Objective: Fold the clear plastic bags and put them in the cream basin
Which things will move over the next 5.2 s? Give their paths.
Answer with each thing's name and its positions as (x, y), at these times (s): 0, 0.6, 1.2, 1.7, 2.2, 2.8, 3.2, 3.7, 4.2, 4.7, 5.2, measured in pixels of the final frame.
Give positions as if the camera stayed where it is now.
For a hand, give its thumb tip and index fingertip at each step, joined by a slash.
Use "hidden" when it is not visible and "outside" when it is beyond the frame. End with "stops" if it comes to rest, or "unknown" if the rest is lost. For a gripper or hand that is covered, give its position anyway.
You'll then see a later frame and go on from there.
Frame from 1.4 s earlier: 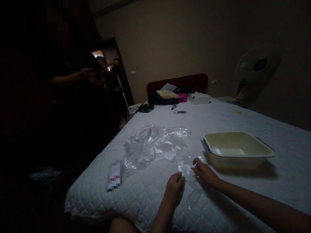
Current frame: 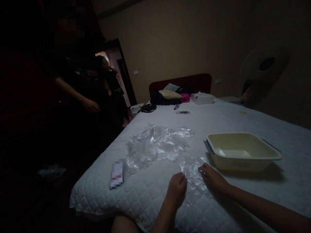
clear plastic bag: (194, 179) (198, 177) (198, 176) (197, 175) (195, 171) (193, 170) stops
left hand: (185, 183)/(189, 180) (185, 183)/(188, 181) (185, 183)/(188, 180) (186, 186)/(190, 182) (188, 186)/(192, 182) (189, 186)/(192, 180) (188, 186)/(191, 181) (189, 187)/(193, 181) (191, 187)/(194, 182) (191, 187)/(193, 183) (189, 186)/(192, 182)
right hand: (202, 173)/(199, 173) (197, 204)/(194, 204) (199, 202)/(196, 203) (199, 198)/(197, 202) (199, 182)/(199, 184) (198, 174)/(197, 169) (197, 170)/(197, 166) (196, 168)/(193, 163) (192, 169)/(190, 165) (195, 170)/(191, 168) (197, 173)/(193, 173)

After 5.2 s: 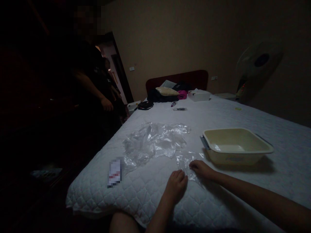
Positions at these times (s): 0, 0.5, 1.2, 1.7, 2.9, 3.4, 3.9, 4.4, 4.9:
right hand: (193, 168)/(190, 169) (209, 186)/(204, 183) (214, 183)/(211, 184) (206, 181)/(203, 184) (206, 179)/(204, 182) (207, 180)/(198, 176) (203, 175)/(201, 177) (200, 168)/(201, 171) (204, 183)/(196, 179)

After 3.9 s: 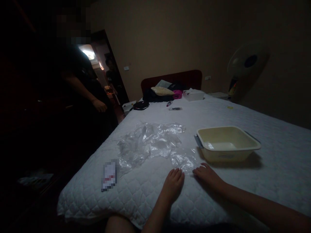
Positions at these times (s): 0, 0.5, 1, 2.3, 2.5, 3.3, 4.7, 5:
right hand: (197, 173)/(195, 175) (194, 167)/(195, 170) (198, 181)/(191, 178) (199, 178)/(194, 172) (197, 173)/(193, 164) (194, 165)/(194, 165) (190, 163)/(187, 162) (189, 163)/(188, 164)

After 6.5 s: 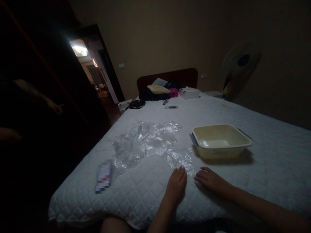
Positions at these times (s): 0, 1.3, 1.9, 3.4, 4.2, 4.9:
clear plastic bag: (183, 161) (179, 160) (181, 161) (179, 172) stops
left hand: (183, 181)/(188, 173) (185, 180)/(188, 174) (169, 174)/(172, 169) (159, 166)/(159, 166) (164, 166)/(163, 166) (166, 166)/(163, 167)
right hand: (200, 180)/(195, 180) (186, 162)/(186, 164) (201, 175)/(195, 176) (194, 165)/(193, 166) (186, 163)/(186, 163) (185, 164)/(186, 162)

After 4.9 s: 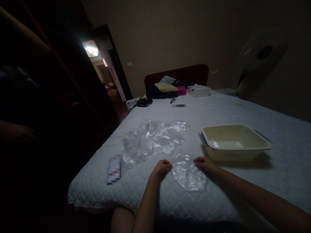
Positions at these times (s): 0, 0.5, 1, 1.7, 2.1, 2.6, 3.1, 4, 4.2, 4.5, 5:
left hand: (174, 165)/(170, 165) (173, 165)/(171, 164) (171, 162)/(171, 163) (173, 167)/(171, 163) (173, 168)/(171, 163) (167, 160)/(165, 160) (168, 167)/(168, 173) (172, 167)/(170, 167) (172, 167)/(170, 167) (172, 166)/(169, 166) (172, 167)/(167, 167)
right hand: (194, 164)/(194, 163) (194, 163)/(194, 161) (196, 162)/(194, 160) (194, 163)/(196, 161) (193, 163)/(192, 163) (192, 166)/(190, 164) (195, 165)/(202, 171) (194, 162)/(197, 167) stops

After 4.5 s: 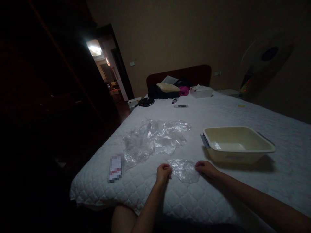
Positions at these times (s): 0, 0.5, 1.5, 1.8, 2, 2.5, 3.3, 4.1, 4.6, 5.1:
clear plastic bag: (184, 170) (184, 170) (185, 172) (186, 175) (186, 175) (186, 178) (188, 177) (184, 176) (188, 175) (191, 175)
left hand: (173, 167)/(169, 167) (173, 167)/(168, 167) (172, 169)/(171, 166) (170, 174)/(173, 170) (170, 175)/(176, 173) (170, 176)/(176, 173) (182, 188)/(185, 177) (175, 192)/(178, 177) stops
right hand: (195, 168)/(196, 168) (195, 168)/(196, 168) (195, 168)/(195, 167) (202, 170)/(199, 172) (203, 174)/(200, 176) unknown

